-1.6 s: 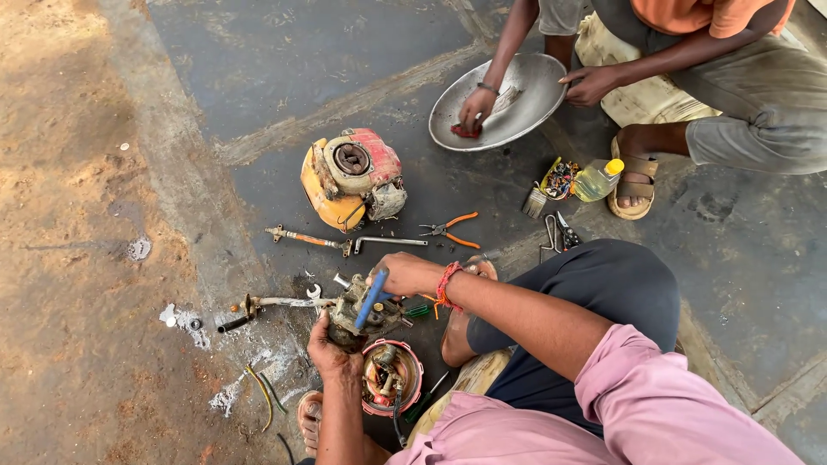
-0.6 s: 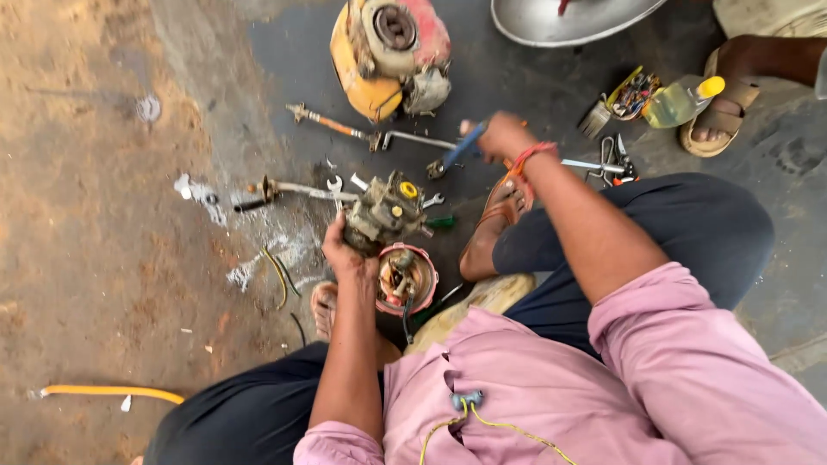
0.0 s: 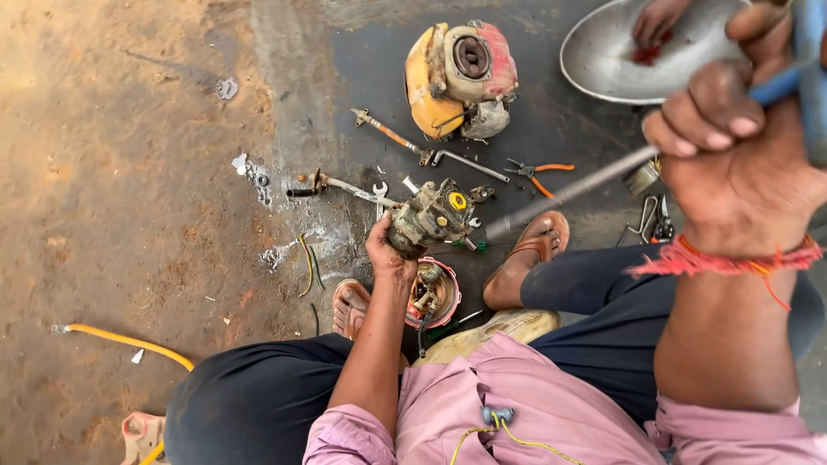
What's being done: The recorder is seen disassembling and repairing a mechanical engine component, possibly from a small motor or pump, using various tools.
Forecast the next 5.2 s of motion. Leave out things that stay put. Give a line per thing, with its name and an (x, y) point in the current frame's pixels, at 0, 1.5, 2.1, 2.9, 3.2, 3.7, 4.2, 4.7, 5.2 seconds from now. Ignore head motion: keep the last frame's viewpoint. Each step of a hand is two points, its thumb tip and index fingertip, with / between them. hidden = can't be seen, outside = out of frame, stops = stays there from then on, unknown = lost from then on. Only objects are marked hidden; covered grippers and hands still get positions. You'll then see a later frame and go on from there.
blue T-handle socket wrench: (659, 149) (555, 211) (569, 128) (575, 148) (559, 122) (570, 109) (578, 96) (565, 109) (564, 112)
right hand: (771, 76)/(703, 97) (656, 117)/(616, 108) (616, 77)/(616, 78) (660, 52)/(629, 44) (673, 45)/(644, 24) (663, 38)/(631, 27) (658, 27)/(627, 15) (667, 28)/(637, 19) (673, 34)/(629, 26)

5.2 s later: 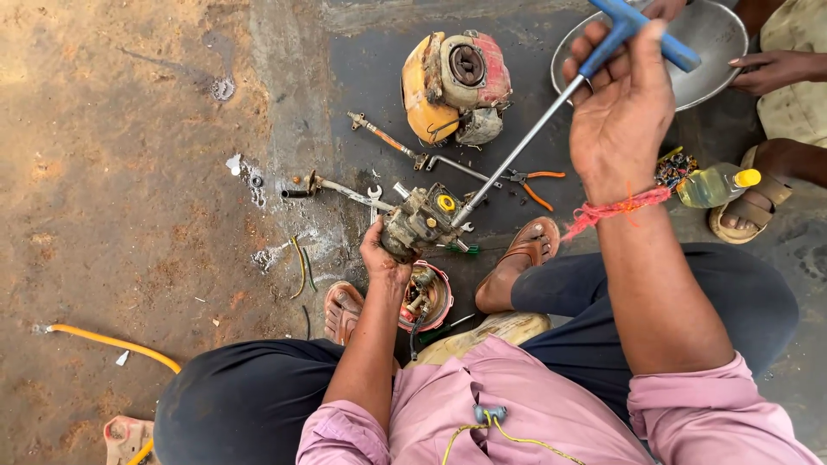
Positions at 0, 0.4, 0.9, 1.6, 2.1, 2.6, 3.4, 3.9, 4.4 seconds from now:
metal pump body with yellow cap: (423, 221) (418, 222) (387, 192) (348, 246) (375, 238) (377, 235) (358, 222) (348, 228) (346, 234)
blue T-handle socket wrench: (553, 108) (556, 129) (542, 133) (426, 215) (405, 189) stops
left hand: (378, 220)/(392, 212) (375, 222)/(388, 214) (336, 201)/(357, 190) (277, 258)/(286, 241) (320, 243)/(328, 229) (324, 237)/(330, 224) (296, 239)/(309, 219) (265, 246)/(284, 221) (270, 242)/(291, 220)
right hand: (664, 34)/(621, 25) (669, 38)/(627, 43) (640, 75)/(585, 80) (444, 254)/(438, 247) (421, 252)/(439, 251) (444, 256)/(441, 243) (456, 241)/(455, 228) (445, 284)/(441, 280) (469, 256)/(463, 251)

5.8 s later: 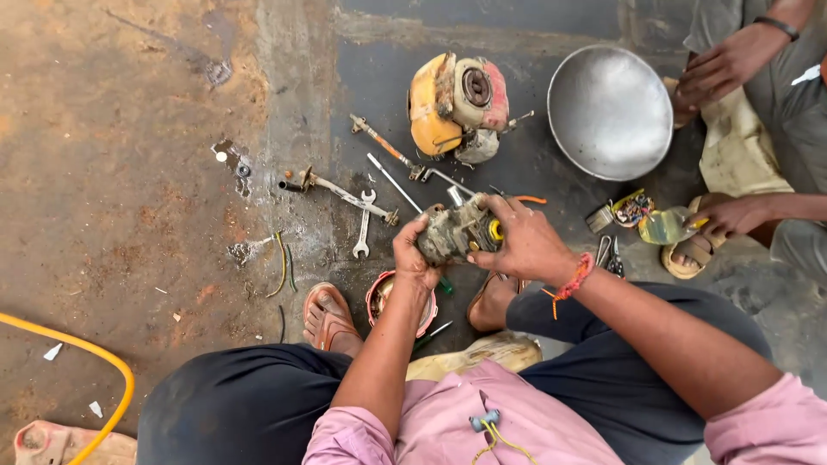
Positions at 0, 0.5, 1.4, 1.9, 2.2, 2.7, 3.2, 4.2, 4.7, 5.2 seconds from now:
metal pump body with yellow cap: (459, 231) (440, 226) (366, 243) (365, 245) stops
green-handled screwdriver: (443, 283) (443, 283) (443, 283) (423, 246) (393, 233) (400, 224) (414, 220) (392, 229) (436, 249) (431, 246)
left hand: (421, 218)/(440, 207) (395, 206)/(421, 207) (378, 236)/(350, 232) (386, 260)/(348, 227) (383, 259)/(348, 230) (383, 262)/(350, 231) (372, 278)/(359, 236) (398, 233)/(390, 218) (451, 247)/(447, 235) (443, 244)/(445, 228)
right hand: (472, 261)/(481, 200) (450, 249)/(459, 199) (383, 247)/(378, 221) (428, 253)/(432, 248) (403, 233)/(401, 226) (413, 230)/(404, 219) (429, 219)/(419, 212) (455, 125)/(451, 121) (471, 187)/(471, 187) (472, 195)/(474, 187)

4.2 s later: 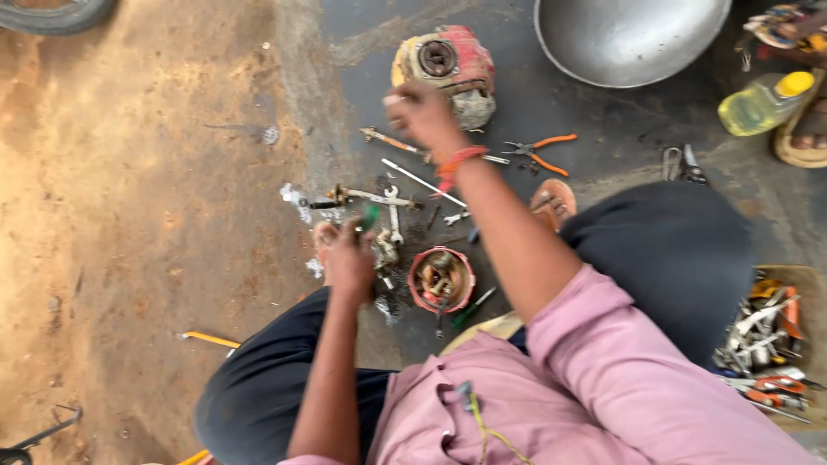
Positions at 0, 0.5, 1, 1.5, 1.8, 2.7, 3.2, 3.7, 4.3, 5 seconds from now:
green-handled screwdriver: (366, 223) (410, 201) (415, 180) (416, 181) (413, 185) (419, 187) (421, 184) (420, 184) (410, 192) (378, 253)
L-shaped steel socket wrench: (494, 159) (462, 142) (474, 149) (489, 141) (512, 188) (510, 201) (481, 220) (495, 207) (489, 200) (484, 196)
left hand: (364, 229)/(355, 216) (442, 222)/(439, 209) (440, 218)/(441, 200) (443, 212)/(443, 201) (443, 210)/(440, 199) (447, 208)/(446, 196) (448, 207)/(445, 195) (449, 208)/(448, 197) (425, 214)/(423, 194) (378, 262)/(380, 225)
right hand: (384, 105)/(385, 100) (476, 142)/(478, 142) (485, 149)/(488, 138) (478, 150)/(489, 154) (495, 184)/(492, 196) (492, 204)/(489, 210) (478, 213)/(477, 217) (474, 211)/(471, 211) (476, 208)/(471, 210) (477, 204)/(473, 203)

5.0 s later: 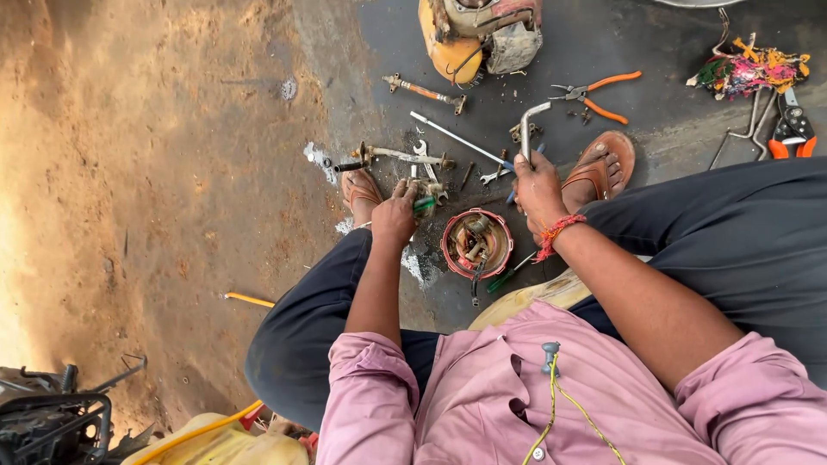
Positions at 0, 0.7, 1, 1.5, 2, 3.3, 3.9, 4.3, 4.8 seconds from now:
metal pump body with yellow cap: (421, 196) (417, 193) (418, 187) (422, 185) (382, 176) stops
green-handled screwdriver: (407, 211) (397, 205) (389, 194) (398, 190) (467, 167) (464, 144) (459, 145) (450, 150) (448, 156)
L-shaped steel socket wrench: (526, 146) (522, 148) (520, 147) (516, 147) (532, 136) (523, 142) (503, 163) (499, 155) (501, 156)
left hand: (412, 219)/(413, 181) (393, 202)/(411, 176) (411, 183)/(385, 175) (427, 183)/(399, 179) (468, 168)/(475, 156) (474, 148)/(470, 137) (467, 150)/(462, 140) (452, 154)/(451, 139) (430, 164)/(435, 158)
right hand: (516, 156)/(511, 154) (515, 158)/(511, 158) (512, 157)/(509, 157) (510, 157)/(504, 162) (522, 148)/(518, 155) (519, 149)/(515, 149) (502, 157)/(496, 159) stops

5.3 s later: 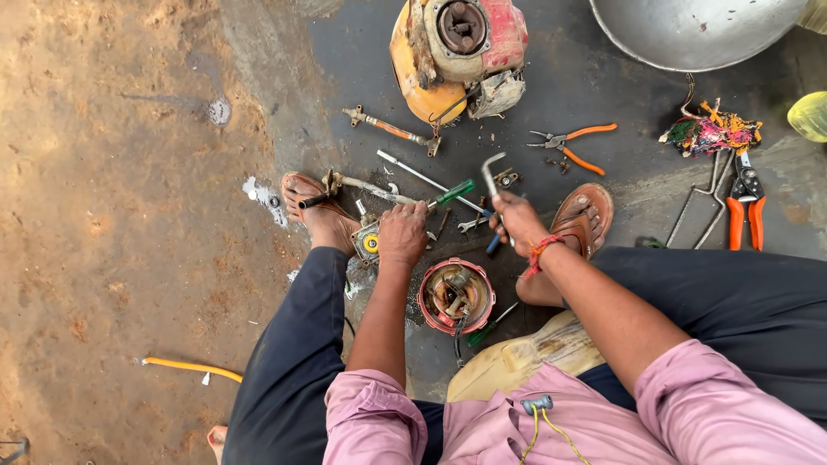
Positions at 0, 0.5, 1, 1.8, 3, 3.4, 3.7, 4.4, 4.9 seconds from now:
L-shaped steel socket wrench: (495, 195) (491, 188) (484, 190) (505, 177) (486, 194) (489, 179) stops
left hand: (418, 221)/(421, 208) (416, 222)/(418, 211) (422, 222)/(424, 212) (426, 219)/(431, 196) (436, 213)/(439, 189) (438, 217)/(446, 192) (434, 217)/(444, 189) (422, 217)/(435, 184) (427, 216)/(437, 185)
right hand: (493, 199)/(486, 196) (488, 188)/(484, 179) (483, 191)/(477, 183) (496, 186)/(492, 176) (480, 197)/(473, 187) (489, 185)/(484, 172) (490, 186)/(485, 175) (485, 189)/(480, 176) (483, 194)/(478, 181)

